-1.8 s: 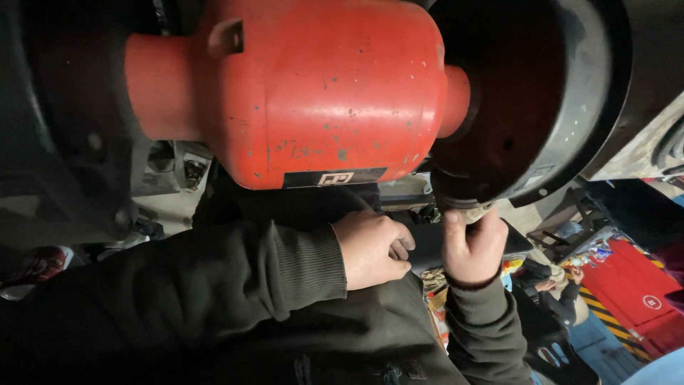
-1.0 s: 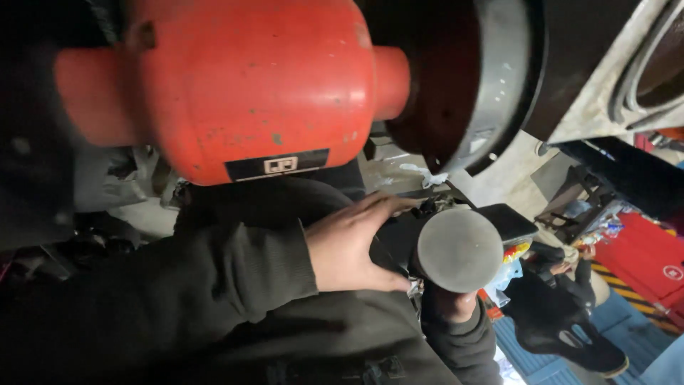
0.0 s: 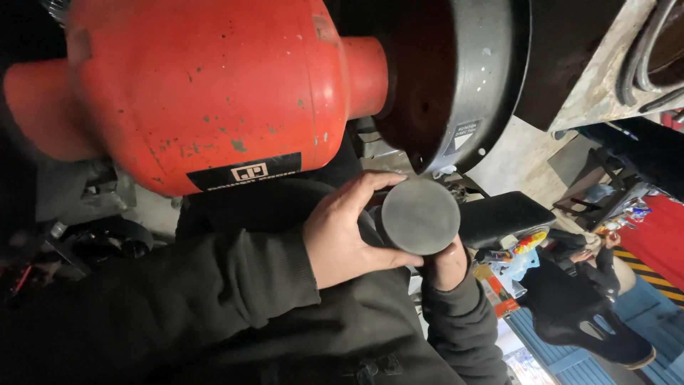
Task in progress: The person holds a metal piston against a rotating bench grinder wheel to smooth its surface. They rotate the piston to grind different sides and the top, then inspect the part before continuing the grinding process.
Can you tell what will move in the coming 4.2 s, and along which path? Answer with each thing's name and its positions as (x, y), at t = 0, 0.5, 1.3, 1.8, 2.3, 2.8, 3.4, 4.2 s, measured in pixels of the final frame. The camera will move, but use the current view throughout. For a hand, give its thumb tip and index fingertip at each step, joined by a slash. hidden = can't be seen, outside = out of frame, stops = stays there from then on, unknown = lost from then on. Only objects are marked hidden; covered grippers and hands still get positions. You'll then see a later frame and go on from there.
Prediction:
metal piston with connecting rod: (420, 217) (411, 191) (401, 176) (407, 176) (400, 226) (394, 240) (418, 196) (412, 196)
left hand: (414, 266)/(401, 179) (405, 229)/(373, 164) (390, 202)/(381, 159) (394, 203)/(386, 166) (393, 273)/(350, 204) (392, 298)/(381, 207) (400, 226)/(387, 185) (391, 216)/(388, 183)
right hand: (455, 248)/(421, 198) (459, 204)/(414, 173) (460, 166)/(398, 181) (465, 167)/(407, 180) (452, 238)/(407, 205) (404, 282)/(388, 242) (418, 242)/(428, 192) (439, 210)/(406, 215)

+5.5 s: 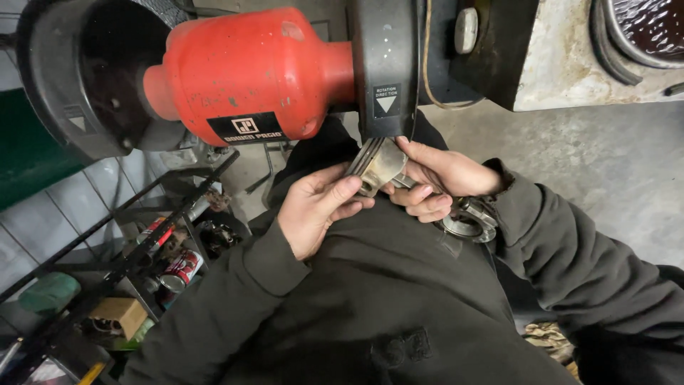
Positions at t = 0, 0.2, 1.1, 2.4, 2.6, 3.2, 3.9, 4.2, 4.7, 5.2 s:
left hand: (350, 181)/(365, 169) (347, 180)/(363, 167) (354, 191)/(364, 167) (355, 190)/(362, 167) (355, 191)/(361, 166) (350, 185)/(357, 163) (347, 176)/(355, 163) (348, 177)/(352, 166) (346, 182)/(350, 171) (344, 183)/(347, 175)
right hand: (404, 139)/(396, 191) (403, 139)/(395, 192) (391, 169)/(388, 196) (386, 180)/(383, 178) (385, 186)/(384, 171) (378, 189)/(378, 170) (378, 170)/(367, 176) (382, 162)/(382, 191) (389, 155)/(395, 197) (393, 144)/(390, 191)

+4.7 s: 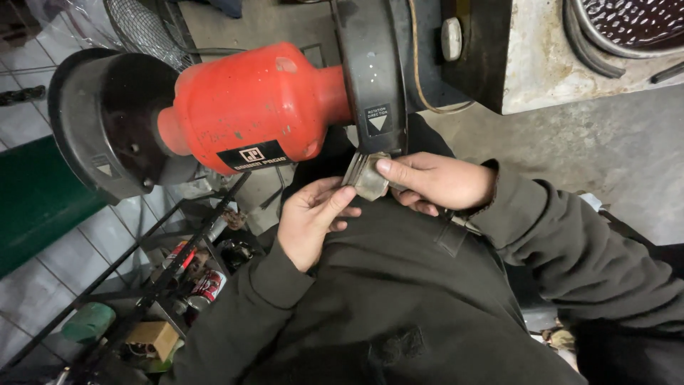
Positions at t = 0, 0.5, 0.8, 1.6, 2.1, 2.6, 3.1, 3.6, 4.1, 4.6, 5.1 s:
right hand: (383, 163)/(394, 202) (385, 152)/(389, 197) (393, 151)/(396, 199) (387, 162)/(394, 203) (375, 189)/(367, 177) (375, 196)/(378, 177) (372, 201)/(387, 180) (372, 203)/(393, 182) (369, 208)/(386, 175) (361, 199)/(378, 180) (375, 178)/(363, 178)

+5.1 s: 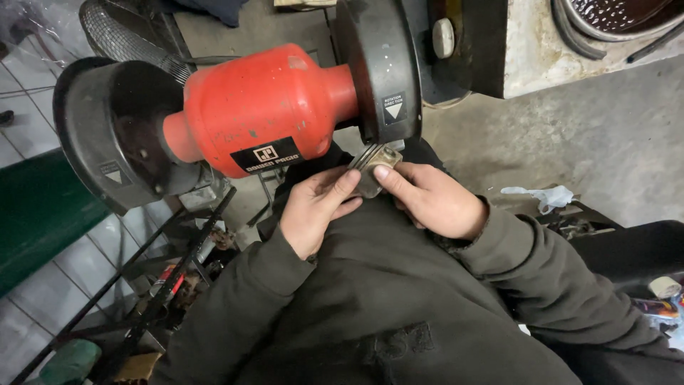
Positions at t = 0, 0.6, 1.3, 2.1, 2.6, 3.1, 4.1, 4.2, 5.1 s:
left hand: (348, 178)/(354, 167) (349, 178)/(357, 164) (365, 176)/(378, 160) (358, 174)/(364, 162) (351, 172)/(362, 170) (347, 171)/(361, 171) (343, 173)/(358, 173) stops
right hand: (383, 173)/(368, 175) (400, 147)/(393, 194) (403, 159)/(401, 206) (370, 204)/(395, 169) (370, 205)/(394, 166) (374, 194)/(393, 175) (392, 158)/(402, 199) (396, 155)/(401, 198) (404, 146)/(398, 197)

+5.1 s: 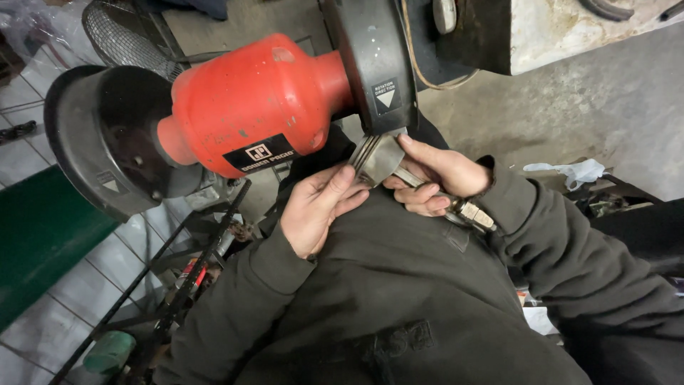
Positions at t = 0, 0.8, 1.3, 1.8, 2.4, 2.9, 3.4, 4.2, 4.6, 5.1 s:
metal piston with connecting rod: (377, 159) (378, 159) (378, 163) (378, 162) (382, 161) (380, 157) (381, 154) (389, 205) (388, 183) (380, 158)
left hand: (343, 171)/(361, 168) (344, 167)/(363, 154) (344, 169)/(362, 155) (346, 171)/(365, 156) (348, 171)/(366, 160) (346, 171)/(363, 161) (347, 167)/(361, 154) (368, 254)/(369, 165) (369, 226)/(369, 152) (360, 184)/(371, 145)
right hand: (406, 134)/(404, 189) (406, 129)/(398, 190) (382, 214)/(417, 188) (385, 174)/(404, 180) (398, 154)/(416, 197) (404, 137)/(408, 195) (410, 123)/(405, 192) (416, 237)/(430, 215) (402, 212)/(411, 182) (388, 166)/(404, 169)

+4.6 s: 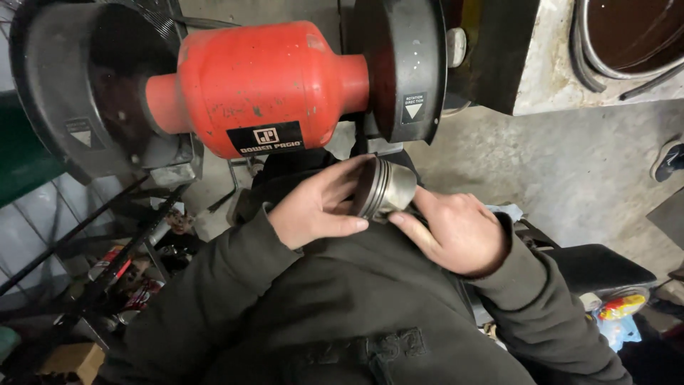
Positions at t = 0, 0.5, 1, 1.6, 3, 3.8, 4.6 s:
metal piston with connecting rod: (385, 190) (380, 166) (376, 165) (371, 162) (371, 185) (377, 166) (376, 162)
left hand: (359, 229)/(369, 158) (358, 186)/(371, 152) (355, 180)/(369, 163) (351, 178)/(366, 157) (352, 227)/(359, 150) (358, 189)/(371, 150) (368, 192)/(388, 159)
right hand: (395, 220)/(404, 194) (388, 174)/(398, 182) (387, 164)/(403, 204) (392, 147)/(392, 198) (380, 220)/(393, 186) (380, 186)/(398, 179) (374, 179)/(416, 174)

